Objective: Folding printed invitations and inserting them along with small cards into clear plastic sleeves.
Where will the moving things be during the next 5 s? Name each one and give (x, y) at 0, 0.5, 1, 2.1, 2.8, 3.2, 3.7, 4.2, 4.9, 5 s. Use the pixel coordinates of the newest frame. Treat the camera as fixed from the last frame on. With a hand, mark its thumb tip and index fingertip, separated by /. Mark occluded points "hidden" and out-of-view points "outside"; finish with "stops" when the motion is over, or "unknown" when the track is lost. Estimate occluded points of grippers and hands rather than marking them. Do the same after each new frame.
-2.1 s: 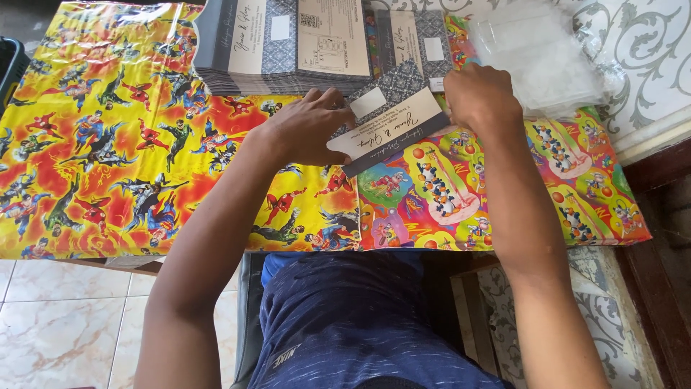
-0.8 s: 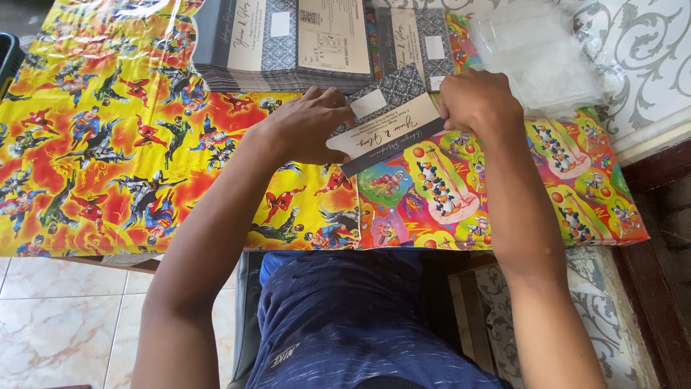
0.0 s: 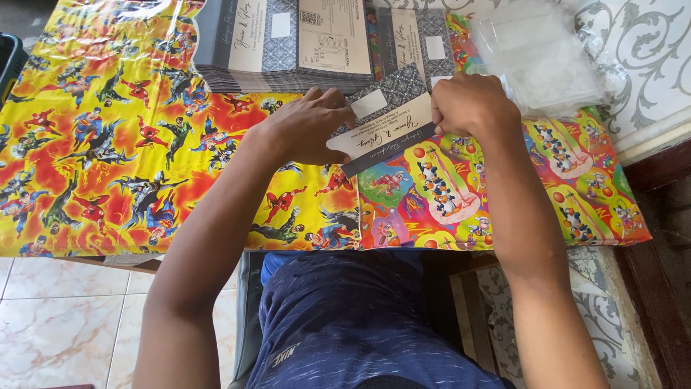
folded navy and cream invitation: (383, 121) (384, 121) (384, 121) (383, 121) (382, 122) (383, 122) (382, 121) (384, 119) (396, 142) (400, 152)
left hand: (347, 161)/(356, 122) (348, 160)/(354, 123) (349, 161)/(353, 123) (346, 153)/(350, 122) (345, 157)/(351, 120) (345, 157)/(351, 120) (344, 155)/(352, 122) (343, 158)/(350, 123) (351, 175)/(362, 136) (352, 179)/(365, 140)
right hand: (446, 130)/(441, 129) (434, 132)/(436, 137) (418, 145)/(422, 150) (390, 158)/(409, 153) (351, 174)/(399, 161) (338, 181)/(394, 161) (397, 153)/(419, 144) (472, 118)/(468, 114) (392, 114)/(408, 91) (387, 123)/(407, 99)

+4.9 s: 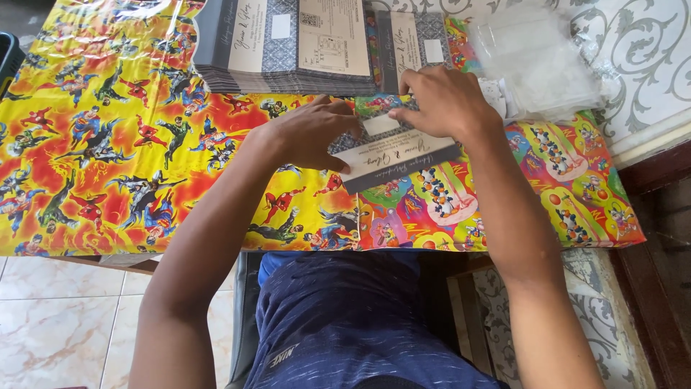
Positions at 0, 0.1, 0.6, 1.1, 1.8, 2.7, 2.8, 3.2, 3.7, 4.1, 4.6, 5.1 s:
folded navy and cream invitation: (394, 144) (398, 153) (399, 154) (392, 159) stops
left hand: (349, 176)/(361, 137) (350, 179)/(364, 141) (332, 154)/(333, 132) (324, 155)/(324, 153) (317, 159)/(316, 157) (321, 158)/(315, 156) (319, 161)/(314, 158) (323, 163)/(321, 156) (317, 161)/(301, 162) stops
right hand: (391, 115)/(406, 93) (385, 125)/(406, 101) (390, 129)/(406, 115) (351, 130)/(385, 124) (319, 150)/(360, 137) (322, 148)/(360, 137) (321, 148)/(360, 136) (325, 145)/(366, 138) (395, 114)/(426, 111) (414, 99)/(448, 86) (417, 97)/(434, 97) (411, 98)/(435, 100)

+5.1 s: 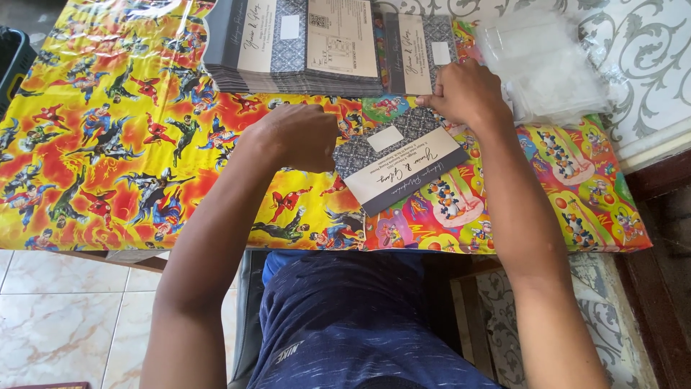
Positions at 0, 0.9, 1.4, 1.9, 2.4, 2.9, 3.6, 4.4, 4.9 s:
left hand: (327, 163)/(310, 163) (325, 161)/(306, 163) (327, 167)/(327, 157) stops
right hand: (418, 100)/(442, 103) (394, 116)/(420, 115) (374, 127)/(397, 120) (360, 128)/(386, 126) (344, 140)/(370, 137) (330, 150)/(359, 138) (327, 149)/(359, 139) (328, 149)/(361, 137) (358, 135)/(392, 122)

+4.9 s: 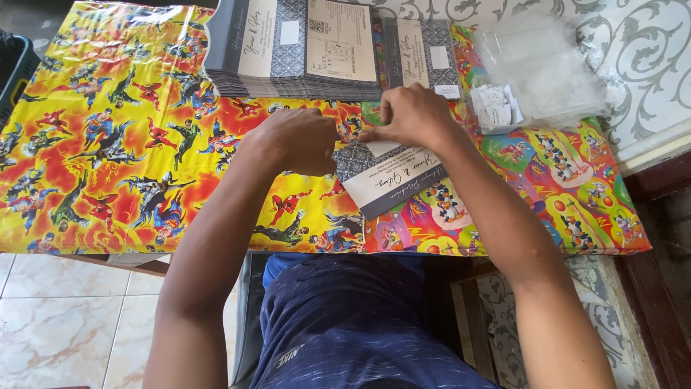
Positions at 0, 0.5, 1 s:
left hand: (331, 166)/(328, 158) (329, 163)/(307, 164) (374, 233)/(378, 161)
right hand: (357, 138)/(390, 125) (423, 109)/(445, 91) (424, 100)/(437, 94)

